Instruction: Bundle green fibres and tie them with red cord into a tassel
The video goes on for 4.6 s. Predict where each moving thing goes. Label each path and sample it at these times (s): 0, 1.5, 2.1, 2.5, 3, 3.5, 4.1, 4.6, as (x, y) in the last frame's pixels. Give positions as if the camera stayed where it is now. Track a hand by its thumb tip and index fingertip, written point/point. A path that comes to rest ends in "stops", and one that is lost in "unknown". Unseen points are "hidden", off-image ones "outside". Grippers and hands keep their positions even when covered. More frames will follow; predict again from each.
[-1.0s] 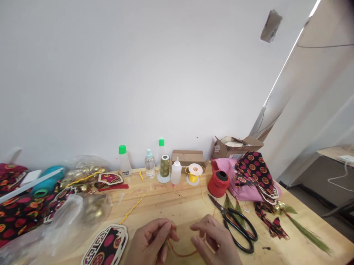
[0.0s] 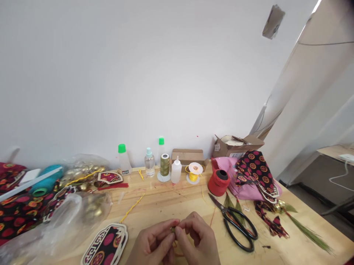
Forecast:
green fibre bundle: (173, 231) hidden (179, 241) (174, 243) (173, 236) (174, 237) (176, 232) (180, 231)
red cord: hidden hidden (177, 252) (167, 228) (173, 239) (175, 241) (176, 250) (170, 221)
left hand: (177, 233)/(182, 222) (186, 243)/(189, 259) (177, 231)/(180, 242) (178, 230)/(182, 242) (177, 226)/(179, 241) (176, 227)/(179, 245) (176, 223)/(178, 236) (179, 226)/(181, 240)
right hand: (178, 228)/(176, 234) (175, 227)/(176, 235) (183, 224)/(175, 219) (177, 238)/(170, 247) (181, 238)/(176, 241) (184, 236)/(177, 238) (195, 224)/(191, 218) (186, 236)/(180, 226)

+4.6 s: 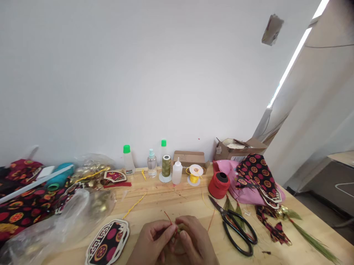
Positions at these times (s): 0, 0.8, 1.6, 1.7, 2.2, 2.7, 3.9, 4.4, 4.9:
green fibre bundle: (178, 229) (173, 239) (164, 209) (170, 203) (168, 207) (168, 210) hidden (165, 227) (166, 224)
red cord: (169, 219) (176, 246) (173, 219) (172, 218) (170, 222) (169, 207) (180, 226) (173, 228) (173, 231)
left hand: (178, 224)/(179, 239) (176, 226)/(176, 248) (163, 197)/(163, 206) (165, 198)/(166, 205) (166, 204)/(168, 209) (168, 207)/(172, 213) (170, 211)/(175, 216) (168, 212)/(174, 219) (169, 210)/(172, 214)
right hand: (183, 234)/(178, 225) (181, 240)/(175, 247) (194, 184)/(188, 183) (185, 193)/(181, 198) (173, 209)/(176, 201) (170, 212)/(167, 219) (173, 215)/(166, 212) (173, 215)/(169, 219) (173, 215)/(170, 221)

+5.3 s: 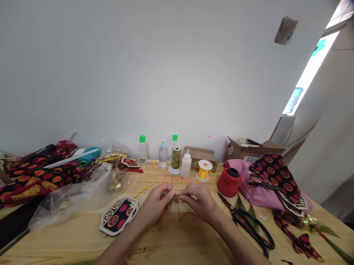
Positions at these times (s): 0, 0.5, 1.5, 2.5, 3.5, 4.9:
green fibre bundle: (175, 199) (175, 196) hidden (189, 208) (176, 204) (186, 209)
red cord: (179, 211) (182, 207) (186, 226) (187, 215) (182, 216) (185, 212)
left hand: (178, 191)/(174, 198) (177, 189)/(176, 195) (186, 199)/(186, 205) (187, 208)/(193, 201) (186, 204)/(186, 217) (186, 201)/(188, 218)
right hand: (180, 197)/(177, 201) (180, 194)/(176, 194) (179, 193)/(176, 195) (181, 189)/(182, 191) (180, 196)/(180, 201) (187, 186)/(184, 187)

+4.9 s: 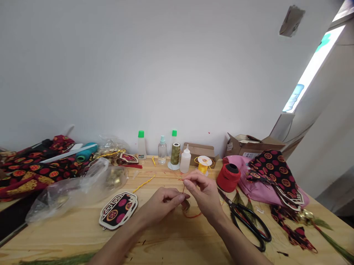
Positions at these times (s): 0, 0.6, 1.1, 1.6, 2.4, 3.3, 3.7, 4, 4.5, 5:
green fibre bundle: (185, 203) (166, 194) (165, 197) (165, 195) (168, 197) (169, 198) (177, 200) (175, 200) (177, 198) (185, 201)
red cord: (184, 206) (174, 189) (171, 190) (173, 186) (176, 185) (176, 183) (178, 186) (177, 185) (178, 181) (184, 178)
left hand: (186, 195)/(186, 212) (172, 180)/(179, 180) (170, 180)/(175, 183) (170, 179)/(173, 187) (174, 180)/(176, 190) (175, 181)/(176, 186) (179, 182)/(184, 185) (180, 181)/(186, 187) (182, 179)/(185, 186) (187, 179)/(192, 181)
right hand: (186, 181)/(183, 182) (175, 194)/(175, 190) (176, 194)/(171, 201) (179, 191)/(175, 196) (179, 185)/(176, 190) (180, 186)/(177, 190) (180, 189)/(176, 189) (179, 188)/(175, 188) (181, 185)/(176, 184) (186, 179)/(183, 179)

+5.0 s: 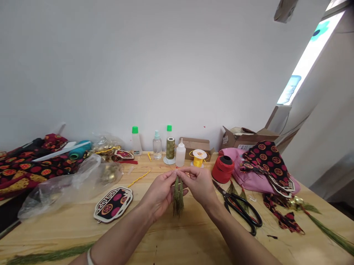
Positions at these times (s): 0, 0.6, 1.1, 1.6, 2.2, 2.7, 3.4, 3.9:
green fibre bundle: (178, 193) (174, 183) (172, 184) (168, 186) (171, 185) (168, 182) (172, 184) (172, 183)
red cord: (177, 171) (173, 173) (168, 176) (176, 191) (173, 187) (170, 177) (173, 198) (176, 199)
left hand: (180, 172)/(185, 173) (173, 173)/(178, 177) (169, 171)/(169, 177) (170, 175)/(173, 177) (172, 175)/(171, 180) (170, 174)/(170, 180) (174, 183)/(173, 183) (172, 186)/(173, 184)
right hand: (179, 172)/(176, 172) (176, 176)/(174, 179) (172, 179)/(170, 184) (174, 175)/(169, 173) (169, 186)/(164, 180) (172, 182)/(166, 184) (175, 181)/(171, 185) (175, 182)/(174, 190)

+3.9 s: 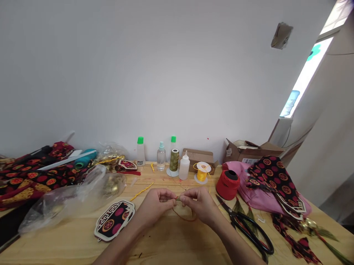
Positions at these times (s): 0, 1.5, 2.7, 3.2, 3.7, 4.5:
green fibre bundle: (178, 199) (173, 196) (163, 198) (173, 200) (172, 200) (169, 210)
red cord: (181, 216) (170, 195) (168, 192) (174, 191) (174, 188) (173, 196)
left hand: (178, 201)/(178, 200) (171, 190)/(170, 194) (166, 183)/(165, 185) (170, 186)/(170, 189) (166, 182)/(168, 182) (176, 186)/(175, 192)
right hand: (181, 197)/(179, 206) (173, 207)/(168, 215) (175, 203)/(172, 210) (179, 197)/(179, 206) (180, 194)/(176, 199) (177, 197)/(171, 206)

